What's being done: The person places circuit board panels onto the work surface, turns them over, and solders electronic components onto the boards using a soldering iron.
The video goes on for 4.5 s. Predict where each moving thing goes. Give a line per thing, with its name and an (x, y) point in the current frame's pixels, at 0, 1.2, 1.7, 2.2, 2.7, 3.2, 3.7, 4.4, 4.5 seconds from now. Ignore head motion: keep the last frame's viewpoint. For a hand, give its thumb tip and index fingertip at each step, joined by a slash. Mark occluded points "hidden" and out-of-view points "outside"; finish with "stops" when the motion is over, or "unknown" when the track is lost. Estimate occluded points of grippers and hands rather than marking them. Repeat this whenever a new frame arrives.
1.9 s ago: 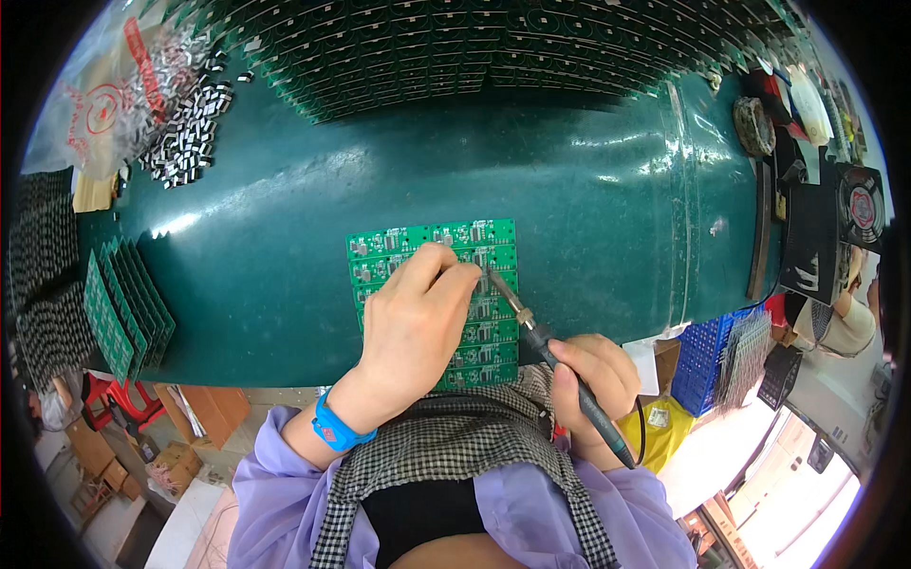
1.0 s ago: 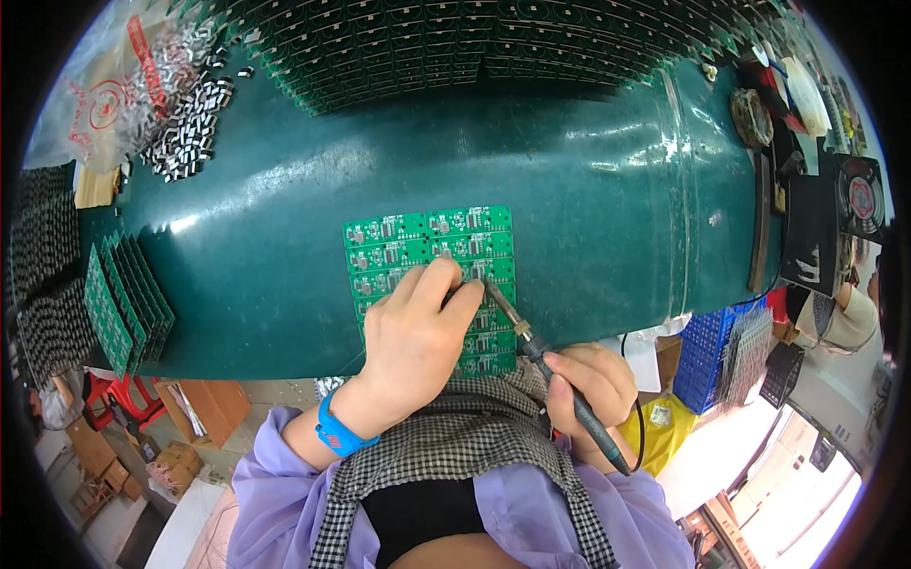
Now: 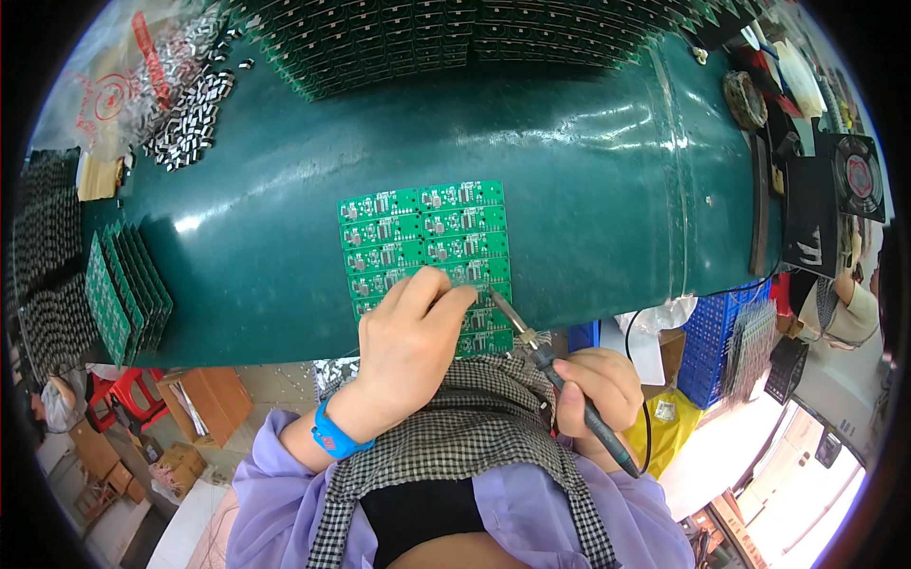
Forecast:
soldering iron with dark handle: (552, 370) (549, 396) (542, 398) (547, 410) (542, 414) (549, 387) (482, 294) (467, 296) (471, 303)
thin solder wire: hidden hidden hidden hidden hidden (184, 272) (273, 320) (282, 318) (280, 320)
left hand: (455, 305)/(460, 298) (459, 330)/(463, 323) (460, 337)/(469, 331) (462, 349)/(468, 342) (464, 352)/(473, 348) (187, 283)/(191, 276) (369, 225)/(365, 214) (379, 230)/(377, 217) (378, 233)/(376, 221)
right hand: (557, 376)/(558, 362) (555, 399)/(555, 384) (545, 401)/(545, 389) (553, 414)/(552, 400) (547, 419)/(547, 406) (537, 415)/(558, 385) (482, 309)/(495, 285) (472, 308)/(476, 284) (477, 313)/(480, 291)

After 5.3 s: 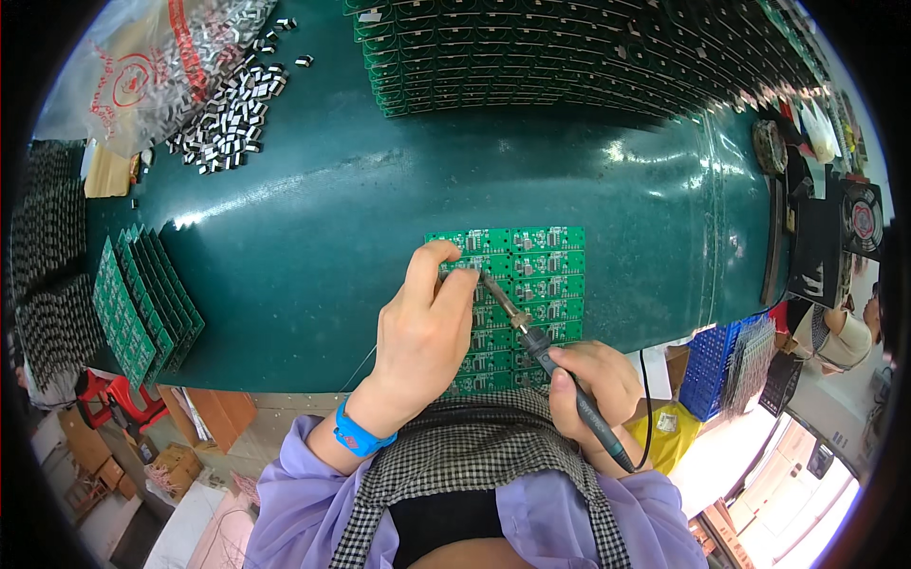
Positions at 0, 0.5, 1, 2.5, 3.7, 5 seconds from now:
soldering iron with dark handle: (547, 358) (553, 365) (559, 371) (554, 395) (545, 413) (540, 439)
thin solder wire: (363, 363) (365, 380) hidden hidden (476, 336) hidden
left hand: (463, 283)/(467, 274) (456, 297)/(461, 291) (456, 304)/(458, 296) (454, 327)/(459, 320) (458, 347)/(463, 340) (460, 373)/(465, 372)
right hand: (557, 368)/(558, 349) (560, 374)/(565, 359) (563, 378)/(569, 365) (559, 399)/(563, 386) (548, 416)/(552, 406) (547, 444)/(551, 437)

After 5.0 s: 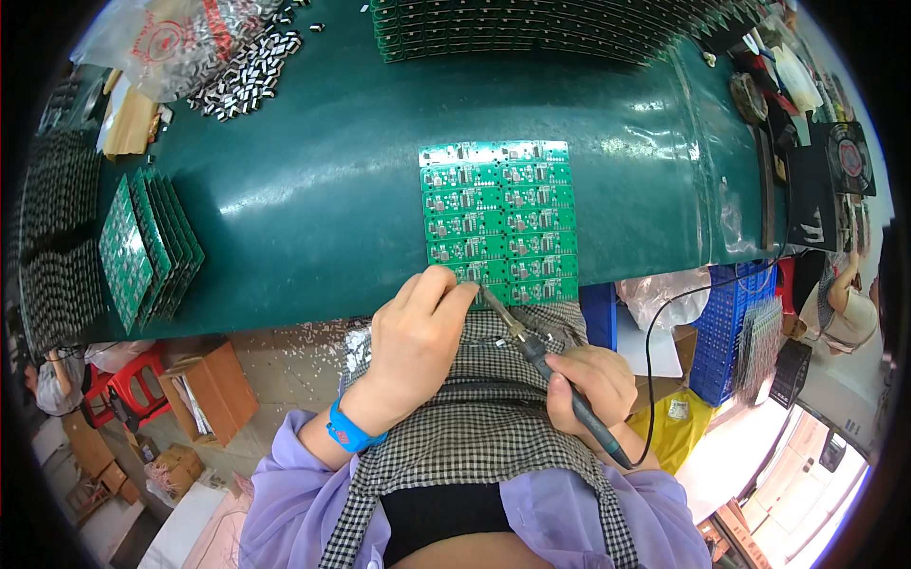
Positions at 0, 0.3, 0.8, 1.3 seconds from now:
soldering iron with dark handle: (545, 366) (549, 372) (543, 376) (628, 316)
thin solder wire: hidden hidden (475, 293) (409, 296)
left hand: (457, 299)/(462, 294) (457, 310)/(459, 299) (467, 310)/(469, 302) (426, 292)/(413, 267)
right hand: (554, 373)/(557, 360) (556, 377)/(558, 365) (548, 378)/(550, 368) (595, 323)/(620, 290)

